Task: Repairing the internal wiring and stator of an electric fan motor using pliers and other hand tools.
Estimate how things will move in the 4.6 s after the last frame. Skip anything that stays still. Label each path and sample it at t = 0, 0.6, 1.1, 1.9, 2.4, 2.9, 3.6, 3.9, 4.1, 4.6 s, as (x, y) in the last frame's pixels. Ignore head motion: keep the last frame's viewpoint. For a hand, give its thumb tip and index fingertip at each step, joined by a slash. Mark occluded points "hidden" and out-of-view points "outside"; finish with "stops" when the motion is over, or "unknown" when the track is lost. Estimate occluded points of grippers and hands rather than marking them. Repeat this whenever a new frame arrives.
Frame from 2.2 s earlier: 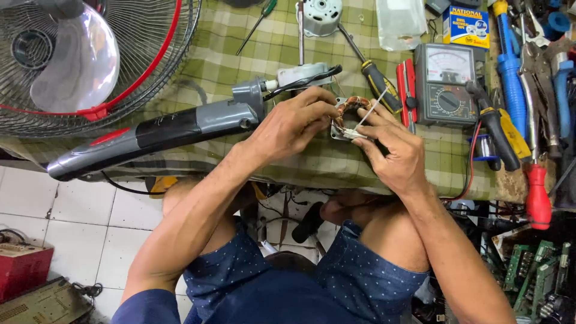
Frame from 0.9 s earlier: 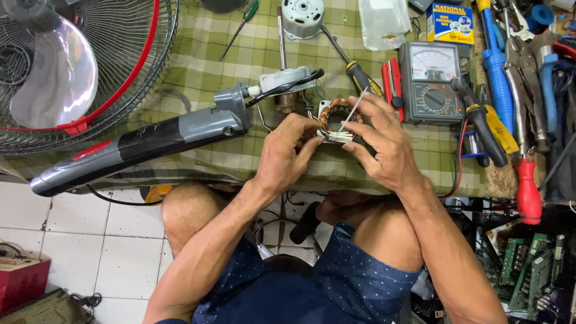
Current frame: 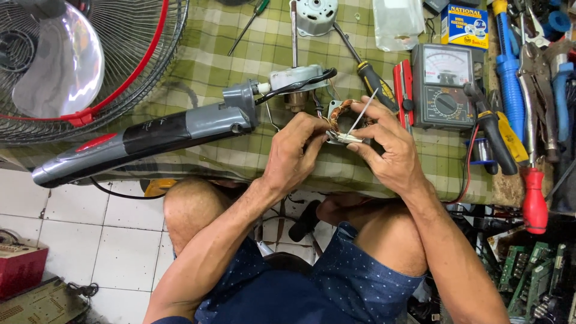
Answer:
red utility knife: (404, 94) (404, 94) (404, 94) (437, 121) (404, 159) (340, 185) (334, 180) (333, 179) (334, 179) (329, 181)
left hand: (326, 134)/(332, 126) (323, 135)/(327, 129) (324, 140)/(324, 138) (332, 142)/(331, 131) (324, 139)/(325, 138) stops
right hand: (346, 143)/(350, 134) (481, 123)/(481, 117) (458, 127)/(453, 122) (466, 116)/(467, 115) (421, 140)/(398, 131) (334, 180)/(349, 146) (324, 181)/(343, 150) (327, 179)/(342, 152) stops

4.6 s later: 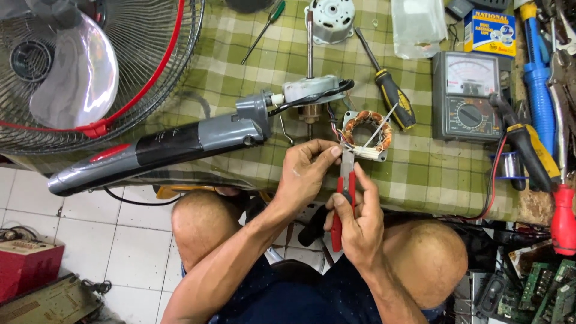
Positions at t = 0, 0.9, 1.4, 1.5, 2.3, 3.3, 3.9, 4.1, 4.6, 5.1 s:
red utility knife: (345, 196) (344, 199) (350, 194) (350, 194) (347, 196) (340, 199) (343, 193) (338, 197) (353, 195) (359, 191)

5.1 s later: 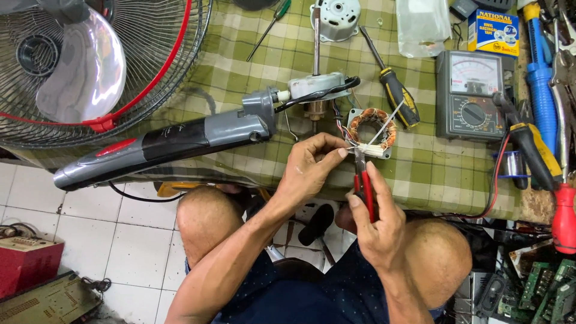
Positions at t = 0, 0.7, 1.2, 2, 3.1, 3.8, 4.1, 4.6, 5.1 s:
red utility knife: (364, 187) (387, 177) (391, 174) (397, 179) (378, 188) (379, 196) (397, 189) (470, 162) (447, 168)
yellow and black cutting pliers: (527, 140) (527, 140) (527, 140) (527, 140) (527, 140) (527, 140) (527, 140) (527, 140) (518, 126)
right hand: (354, 199)/(370, 167) (400, 177)/(374, 162) (404, 170)/(373, 157) (400, 196)/(397, 162) (382, 196)/(380, 169) (367, 201)/(370, 174) (388, 197)/(392, 171) (458, 171)/(483, 146) (492, 151)/(509, 140)

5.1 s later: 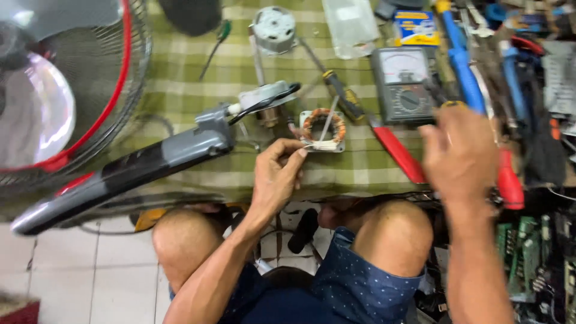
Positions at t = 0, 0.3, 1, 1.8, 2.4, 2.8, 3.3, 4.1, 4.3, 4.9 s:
yellow and black cutting pliers: (446, 103) (469, 99) (342, 177) (334, 169) (340, 176) (376, 187) (365, 190) (340, 181) (333, 176) (329, 170)
right hand: (427, 128)/(438, 116) (467, 113)/(479, 105) (340, 198)/(359, 192) (331, 192)/(355, 188) (337, 196)/(362, 198) (351, 209)/(384, 177) (365, 203)/(369, 197) (340, 202)/(351, 191) (337, 198)/(349, 182) (341, 195)/(350, 172)

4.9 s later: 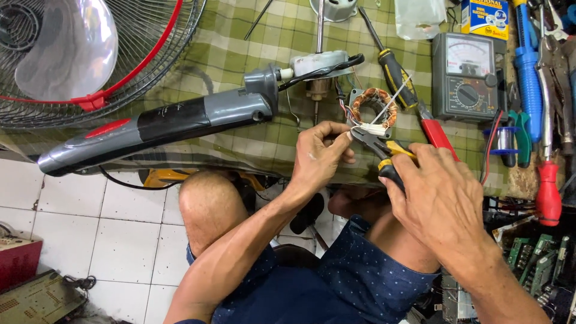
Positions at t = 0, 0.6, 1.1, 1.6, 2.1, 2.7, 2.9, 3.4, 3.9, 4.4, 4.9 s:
red utility knife: (437, 138) (437, 138) (437, 138) (437, 138) (437, 138) (437, 138) (434, 129) (472, 144) (369, 167) (365, 157) (363, 159)
yellow and black cutting pliers: (385, 155) (380, 154) (378, 154) (424, 178) (515, 136) (539, 132) stops
left hand: (350, 133)/(353, 134) (351, 132)/(354, 134) (351, 132)/(354, 134) (334, 130)/(325, 146) (353, 116)/(350, 126) (346, 121)/(347, 128) (346, 125)/(347, 129) (346, 127)/(347, 135) (342, 134)/(348, 134) stops
right hand: (384, 183)/(398, 161) (380, 179)/(401, 167) (382, 178)/(400, 169) (414, 198)/(425, 199) (491, 150)/(524, 148) (509, 134)/(511, 139) (418, 151)/(435, 140) (468, 160)/(480, 130) (372, 177)/(373, 151) (360, 170)/(367, 143) (360, 168)/(368, 141)

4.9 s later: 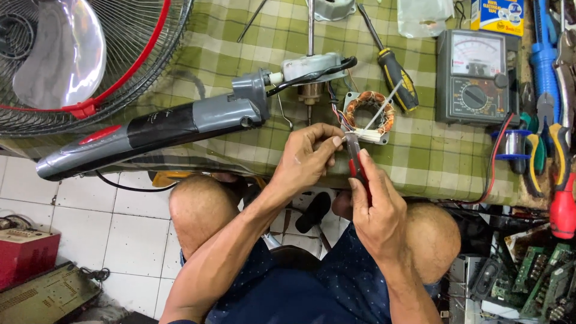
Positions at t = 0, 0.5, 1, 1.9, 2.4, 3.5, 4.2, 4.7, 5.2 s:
red utility knife: (356, 167) (358, 171) (353, 178) (354, 177) (349, 182) (341, 183) (353, 190) (351, 188) (353, 179)
right hand: (353, 177)/(360, 150) (353, 180)/(362, 153) (355, 186)/(362, 158) (353, 183)/(360, 157) (351, 187)/(357, 159) (340, 190)/(345, 164) (362, 185)/(362, 160) (359, 186)/(363, 158) (353, 185)/(361, 159)

